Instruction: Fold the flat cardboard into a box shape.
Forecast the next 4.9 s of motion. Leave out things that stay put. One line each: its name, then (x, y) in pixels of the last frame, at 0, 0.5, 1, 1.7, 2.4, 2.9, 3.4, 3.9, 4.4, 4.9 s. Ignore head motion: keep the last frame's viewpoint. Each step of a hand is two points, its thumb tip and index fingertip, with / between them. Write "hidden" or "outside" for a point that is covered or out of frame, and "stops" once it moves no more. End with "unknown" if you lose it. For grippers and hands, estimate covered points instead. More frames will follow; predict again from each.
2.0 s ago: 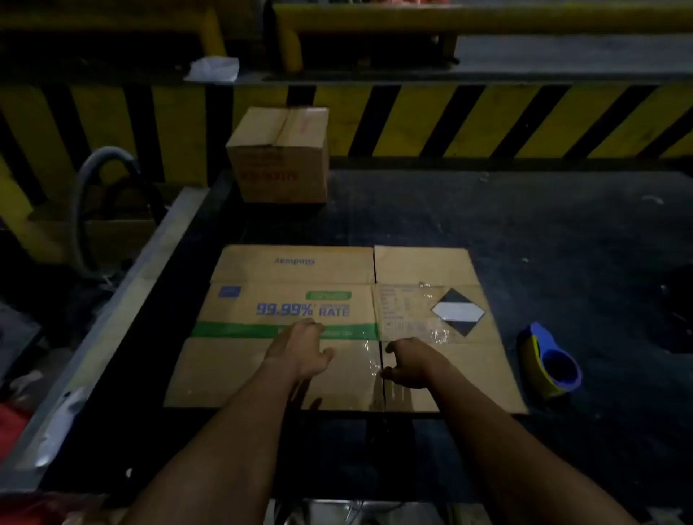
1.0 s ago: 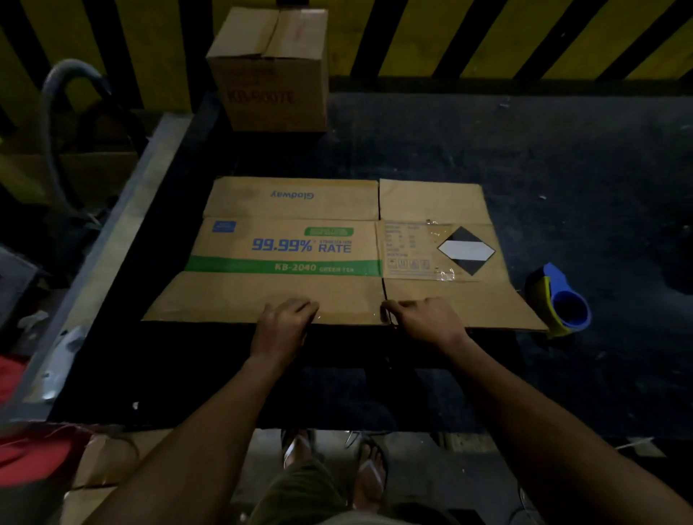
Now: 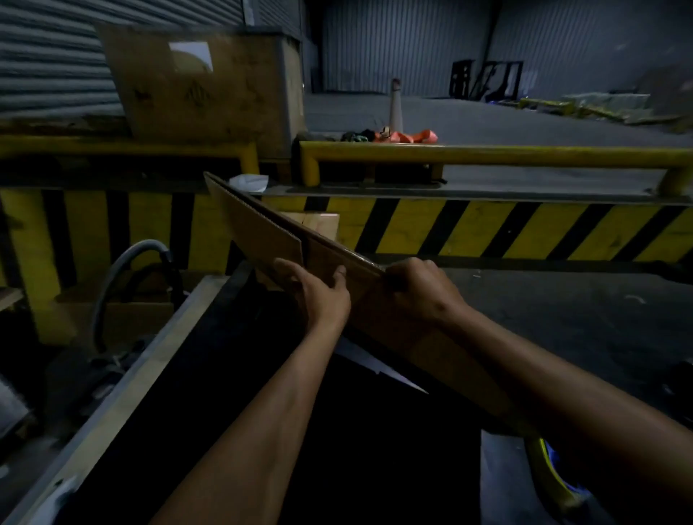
large cardboard box with green stripe: (363, 314) (374, 336) (375, 346) (373, 351) (369, 337) (377, 339) (367, 336) (366, 349) (354, 341) (353, 344)
left hand: (342, 267)/(291, 257) (357, 219)/(342, 223) (353, 249)/(336, 240) (336, 271)/(323, 250) (294, 238)/(297, 232) (326, 299)/(320, 251) (293, 284)/(288, 237) (295, 271)/(294, 226) (275, 260)/(280, 227) (284, 260)/(286, 222)
right hand: (388, 287)/(379, 286) (376, 244)/(370, 273) (377, 262)/(370, 280) (377, 263)/(375, 253) (452, 269)/(449, 247) (444, 269)/(430, 240) (430, 257)/(420, 218) (448, 287)/(449, 237) (449, 276)/(442, 231) (432, 252)/(439, 235)

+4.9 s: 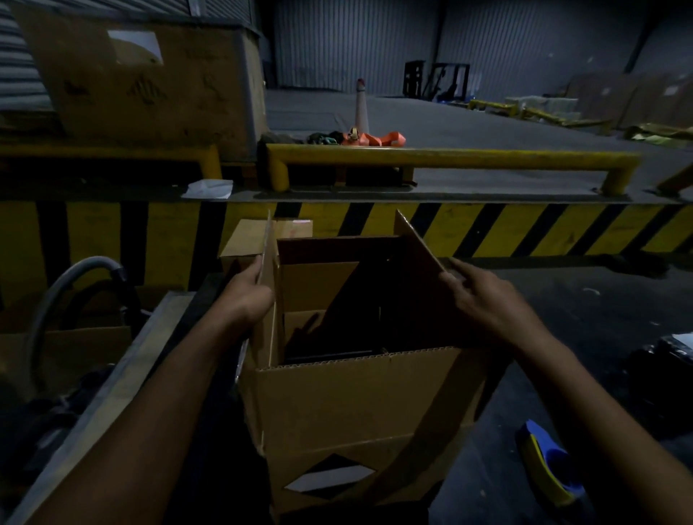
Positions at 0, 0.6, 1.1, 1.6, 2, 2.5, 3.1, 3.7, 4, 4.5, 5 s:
large cardboard box with green stripe: (357, 373) (358, 376) (354, 374) (348, 363) (346, 357) (353, 350) (355, 363) (357, 367) (360, 369) (356, 364) (373, 356)
left hand: (279, 290)/(278, 245) (275, 293)/(275, 246) (285, 291)/(276, 246) (280, 285)/(277, 236) (289, 278)/(280, 237) (288, 280)/(279, 242) (292, 286)/(285, 244) (327, 313)/(319, 299) (333, 353)/(325, 326) (327, 308)/(323, 291) (326, 277)/(307, 262)
right hand: (443, 275)/(445, 254) (379, 375)/(388, 326) (368, 386)/(377, 350) (339, 251)/(349, 220) (339, 298)/(344, 292) (363, 272)/(363, 253) (379, 296)/(373, 277) (378, 357)/(380, 358) (373, 363)/(383, 355) (351, 399)/(401, 372) (380, 400)/(454, 390)

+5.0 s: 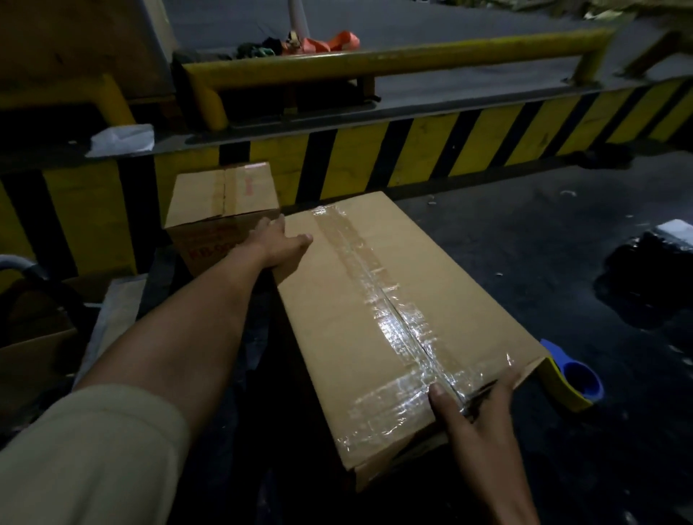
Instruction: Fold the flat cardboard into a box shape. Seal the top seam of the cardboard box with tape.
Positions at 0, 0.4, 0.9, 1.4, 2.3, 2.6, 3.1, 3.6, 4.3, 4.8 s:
large cardboard box with green stripe: (395, 325) (371, 321) (403, 370) (408, 377) (424, 364) (433, 360) (431, 365) (409, 370) (396, 396) (365, 389)
blue and yellow tape dispenser: (571, 377) (571, 377) hidden hidden (567, 368) (571, 369) (599, 303) (557, 261) (292, 326) (282, 308)
left hand: (312, 236)/(282, 219) (270, 252)/(229, 248) (260, 380)/(200, 366) (291, 357)/(212, 352) (512, 311)/(479, 276) (511, 311)/(479, 276) (514, 310)/(482, 275) (451, 303)/(435, 275) (255, 371)/(226, 335) (223, 354)/(210, 315)
right hand: (428, 386)/(509, 352) (499, 318)/(496, 290) (497, 288)/(482, 262) (488, 289)/(484, 257) (561, 394)/(571, 362) (580, 408)/(576, 395) (607, 315)/(627, 322) (557, 266)/(551, 224) (285, 321)/(275, 271) (277, 319)/(266, 264)

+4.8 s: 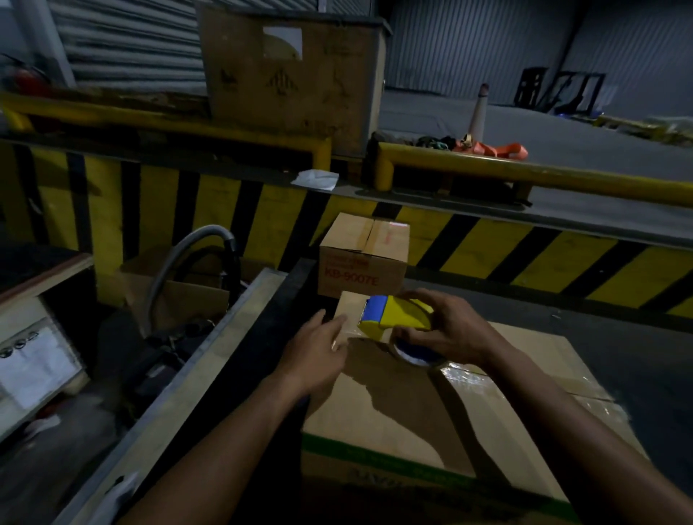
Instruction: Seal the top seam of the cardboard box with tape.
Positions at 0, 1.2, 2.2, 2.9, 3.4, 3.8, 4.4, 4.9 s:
large cardboard box with green stripe: (444, 417) (444, 408) (444, 408) (444, 408) (448, 408) (459, 406) (468, 412) (482, 411)
blue and yellow tape dispenser: (403, 325) (381, 324) (400, 341) (395, 343) (398, 342) (437, 346) (437, 349) (478, 352)
left hand: (345, 340)/(345, 310) (342, 316)/(346, 308) (322, 340)/(318, 330) (310, 350)/(308, 341) (347, 349)/(350, 330) (348, 351)/(350, 337) (380, 364)/(370, 331) (384, 362)/(373, 329)
right hand: (398, 330)/(401, 291) (383, 334)/(375, 286) (398, 340)/(378, 308) (392, 339)/(371, 309) (397, 336)/(377, 305) (439, 344)/(417, 315) (433, 347)/(414, 312) (480, 347)/(453, 321)

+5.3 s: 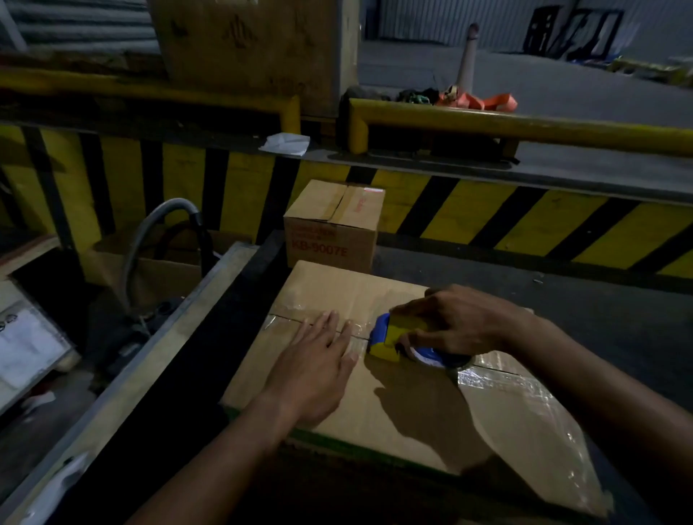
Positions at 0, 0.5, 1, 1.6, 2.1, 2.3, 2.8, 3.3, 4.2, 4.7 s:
large cardboard box with green stripe: (406, 390) (402, 385) (402, 385) (409, 388) (400, 387) (392, 389) (392, 385) (399, 386) (405, 388) (405, 382)
blue and yellow tape dispenser: (415, 339) (421, 337) (452, 343) (454, 348) (510, 359) (507, 363) (565, 377) (585, 379) (602, 393) (623, 396)
left hand: (356, 348)/(351, 314) (364, 351)/(371, 316) (387, 360)/(377, 316) (401, 357)/(403, 320) (406, 360)/(403, 322) (434, 365)/(433, 328) (448, 374)/(449, 337) (501, 393)/(495, 350) (504, 391)/(496, 348) (537, 412)/(527, 364)
right hand: (402, 333)/(391, 302) (421, 337)/(403, 302) (463, 346)/(437, 311) (450, 344)/(432, 314) (516, 365)/(488, 337) (510, 359)/(485, 322) (570, 381)/(536, 339) (590, 375)/(558, 337) (607, 398)/(572, 356) (641, 406)/(605, 364)

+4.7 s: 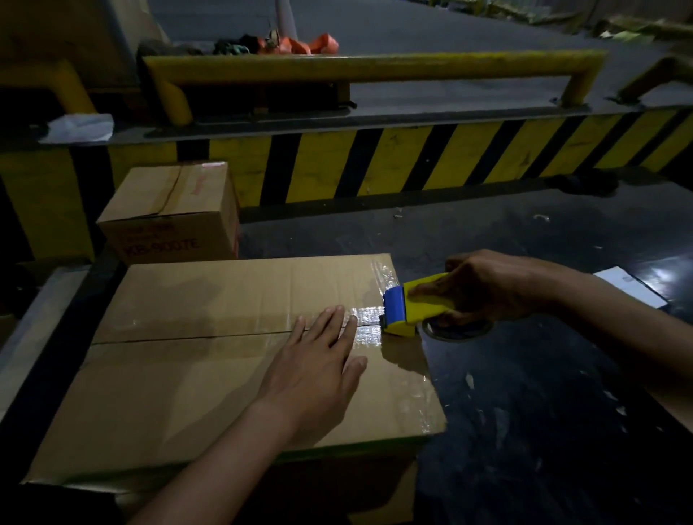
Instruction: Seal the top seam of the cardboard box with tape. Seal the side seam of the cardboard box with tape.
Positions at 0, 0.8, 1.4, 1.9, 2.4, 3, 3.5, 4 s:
large cardboard box with green stripe: (244, 373) (254, 370) (266, 375) (265, 372) (262, 367) (278, 380) (259, 392) (252, 378)
blue and yellow tape dispenser: (430, 310) (462, 322) (482, 318) (460, 326) (443, 369) (453, 429) (489, 363) (437, 384)
left hand: (364, 353)/(356, 309) (385, 346)/(370, 299) (419, 350)/(406, 308) (415, 351)/(409, 307) (411, 350)/(404, 308) (415, 364)/(404, 320) (414, 359)/(403, 319) (336, 306)/(335, 270)
right hand: (441, 314)/(415, 285) (468, 326)/(436, 296) (497, 326)/(462, 295) (464, 321)/(437, 311) (439, 362)/(431, 348) (453, 416)/(465, 415) (497, 352)/(510, 340) (431, 377)/(460, 354)

